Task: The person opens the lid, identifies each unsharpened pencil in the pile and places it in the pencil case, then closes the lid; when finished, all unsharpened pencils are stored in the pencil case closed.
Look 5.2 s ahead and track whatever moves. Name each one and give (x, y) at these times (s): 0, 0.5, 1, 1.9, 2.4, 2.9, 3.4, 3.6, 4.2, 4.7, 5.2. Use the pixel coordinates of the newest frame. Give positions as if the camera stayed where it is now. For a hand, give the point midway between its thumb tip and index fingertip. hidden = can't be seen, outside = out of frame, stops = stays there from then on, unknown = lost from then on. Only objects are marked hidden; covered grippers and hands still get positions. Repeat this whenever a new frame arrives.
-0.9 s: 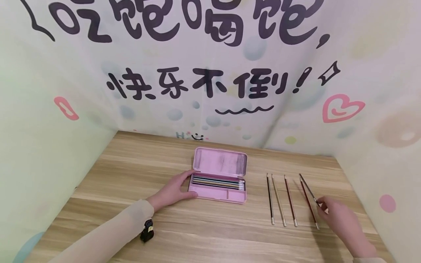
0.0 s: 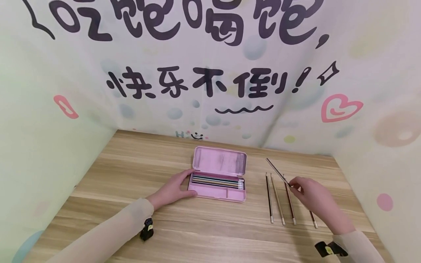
dark unsharpened pencil: (280, 174) (258, 166) (236, 165) (215, 175) (216, 177) (216, 177) (216, 177) hidden hidden hidden hidden
right hand: (288, 188) (267, 176) (249, 173) (228, 178) (224, 179) (225, 179) (225, 179) (227, 177) (238, 159) (240, 153) (243, 154)

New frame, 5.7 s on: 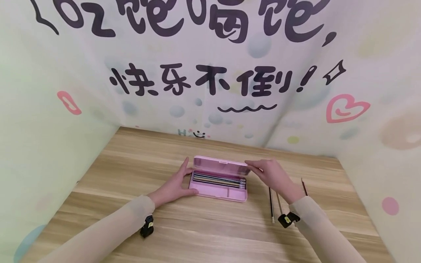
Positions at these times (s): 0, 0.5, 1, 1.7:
right hand: (246, 164) (243, 182) (242, 192) (239, 187)

